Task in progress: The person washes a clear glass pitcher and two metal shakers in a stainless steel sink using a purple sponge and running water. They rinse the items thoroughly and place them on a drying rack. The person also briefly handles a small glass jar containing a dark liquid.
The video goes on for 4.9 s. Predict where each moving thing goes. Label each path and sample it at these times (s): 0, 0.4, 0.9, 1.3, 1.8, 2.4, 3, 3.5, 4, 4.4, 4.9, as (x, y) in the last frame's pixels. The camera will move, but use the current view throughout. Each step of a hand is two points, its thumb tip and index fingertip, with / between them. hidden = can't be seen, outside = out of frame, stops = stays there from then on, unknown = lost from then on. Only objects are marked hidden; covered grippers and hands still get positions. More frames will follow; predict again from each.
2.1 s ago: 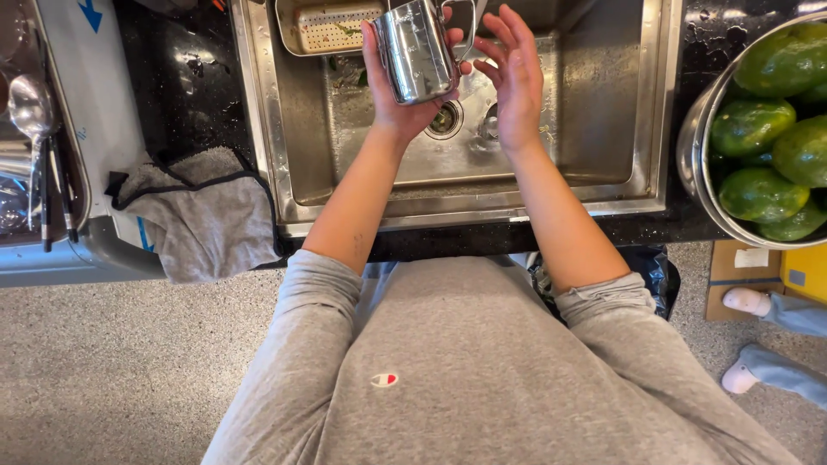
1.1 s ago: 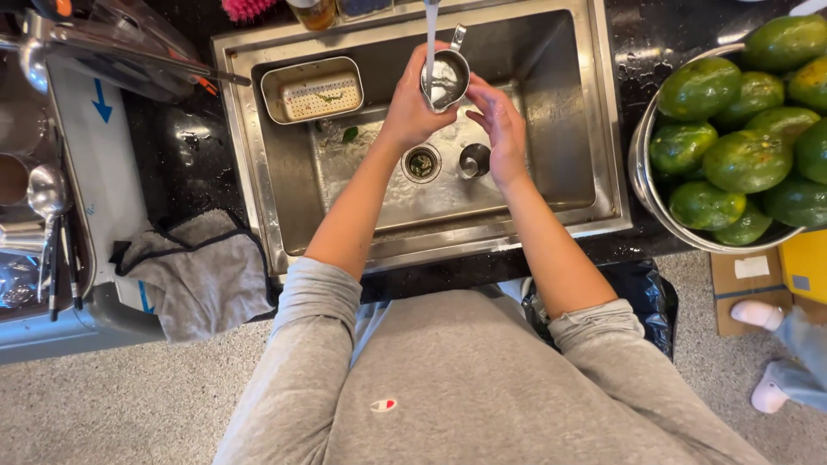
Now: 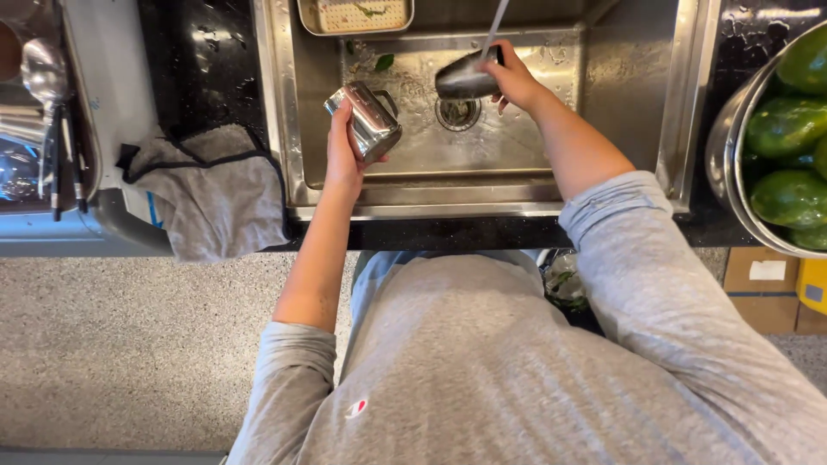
steel milk pitcher: (366, 121) (358, 102) (435, 15) outside outside outside outside outside outside (452, 17) (374, 95)
steel shaker tin: (468, 76) (452, 73) (473, 85) (475, 89) (502, 50) (515, 46) (505, 79) (506, 78) (535, 59) (581, 6) (493, 76)
left hand: (344, 104)/(371, 104) (324, 88)/(360, 82) (456, 1)/outside (545, 7)/outside outside outside outside outside outside outside/(471, 1) (389, 132)/(356, 85)
right hand: (479, 68)/(487, 51) (446, 71)/(463, 29) (463, 69)/(473, 39) (454, 92)/(482, 54) (447, 44)/(456, 1) (471, 23)/outside (476, 52)/(496, 7) (482, 54)/(509, 8) (556, 23)/(540, 35) (581, 12)/(553, 26) (486, 86)/(514, 46)

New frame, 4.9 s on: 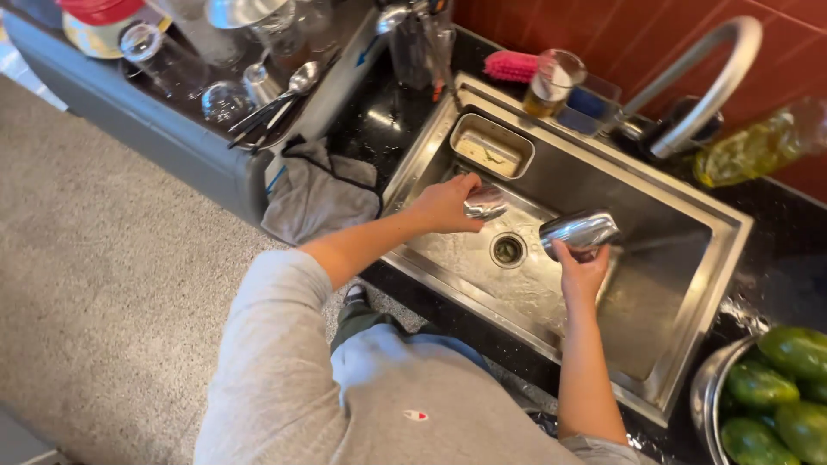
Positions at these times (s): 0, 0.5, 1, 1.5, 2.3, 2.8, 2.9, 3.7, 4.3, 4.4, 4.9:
steel milk pitcher: (483, 203) (439, 200) (366, 183) (358, 150) outside outside outside outside outside stops
steel shaker tin: (579, 234) (557, 219) (480, 200) (488, 172) (189, 3) outside outside outside outside stops
glass of dark liquid: hidden hidden hidden hidden (40, 6) (40, 6) (40, 6) (40, 6) (40, 6) (40, 6) (73, 23)
left hand: (478, 230)/(475, 190) (442, 198)/(438, 195) (406, 213)/(397, 167) (396, 176)/(377, 139) (42, 104)/outside (28, 45)/outside (25, 38)/outside (95, 32)/outside (21, 77)/(14, 57) (28, 96)/(27, 90) (99, 149)/(90, 143)
right hand: (556, 246)/(587, 233) (590, 219)/(567, 210) (498, 204)/(543, 196) (496, 181)/(549, 165) (285, 51)/(334, 4) (38, 31)/outside (47, 40)/outside (100, 47)/outside (124, 158)/(135, 141) (112, 168)/(124, 140) (172, 227)/(194, 198)

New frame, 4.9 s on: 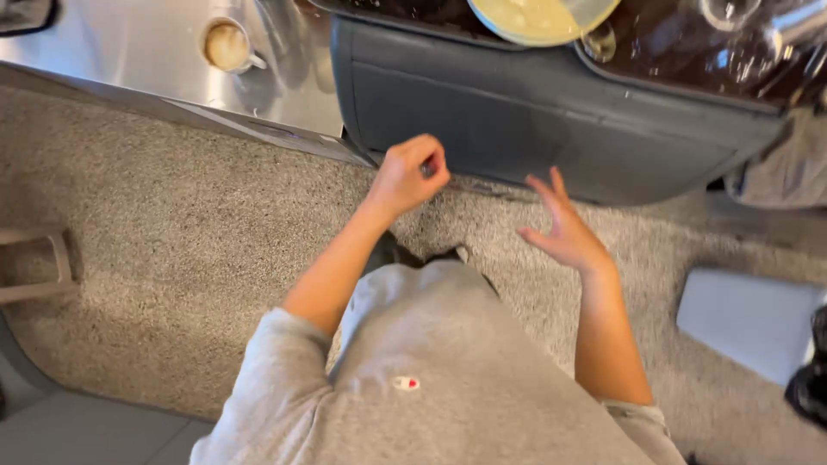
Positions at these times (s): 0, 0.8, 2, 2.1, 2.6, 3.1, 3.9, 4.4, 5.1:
glass of dark liquid: outside outside (468, 128) (465, 135) (450, 146) (434, 156) (445, 170) (461, 168) (460, 157)
metal ice scoop: hidden hidden (553, 123) (533, 137) (531, 154) (536, 162) (518, 140) (509, 172) (535, 168)
left hand: (443, 161)/(434, 158) (372, 25)/outside (466, 178)/(438, 128) (469, 178)/(437, 131) (461, 189)/(430, 144) (455, 201)/(424, 155) (457, 206)/(428, 162) (471, 206)/(455, 157) (476, 194)/(456, 141)
right hand: (522, 224)/(530, 183) (490, 176)/(476, 178) (561, 125)/(554, 106) (550, 128)/(551, 122) (536, 163)/(563, 148) (555, 167)/(561, 152) (544, 131)/(542, 122) (543, 165)/(554, 176) (573, 168)/(574, 177)

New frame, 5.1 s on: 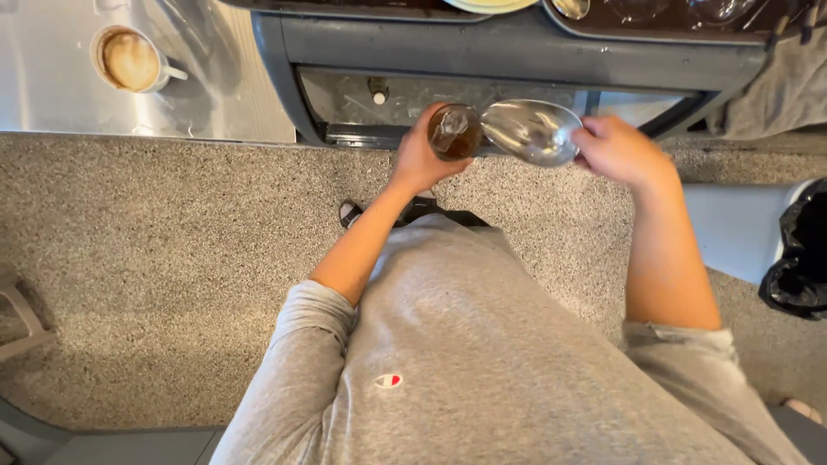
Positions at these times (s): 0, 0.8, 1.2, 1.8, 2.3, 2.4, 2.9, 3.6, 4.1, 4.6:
glass of dark liquid: (454, 132) (380, 199) (358, 179) outside outside outside outside outside hidden hidden
dark grey ice machine door: hidden (553, 120) (591, 81) (591, 81) (591, 81) (591, 81) hidden hidden hidden hidden
grey cloth with black trim: hidden hidden hidden outside outside outside outside (109, 44) (88, 72) (274, 58)
left hand: (469, 164)/(446, 103) (411, 216)/(374, 160) (389, 205)/(343, 146) (279, 13)/outside outside outside (275, 47)/(271, 40) (116, 163)/(119, 158) (75, 138)/(72, 134) outside
right hand: (573, 134)/(572, 143) (530, 108)/(521, 97) (401, 198)/(390, 152) (370, 7)/outside (400, 6)/outside (394, 16)/(403, 7) outside (170, 78)/(126, 21) (125, 119)/(62, 86) (297, 111)/(252, 87)

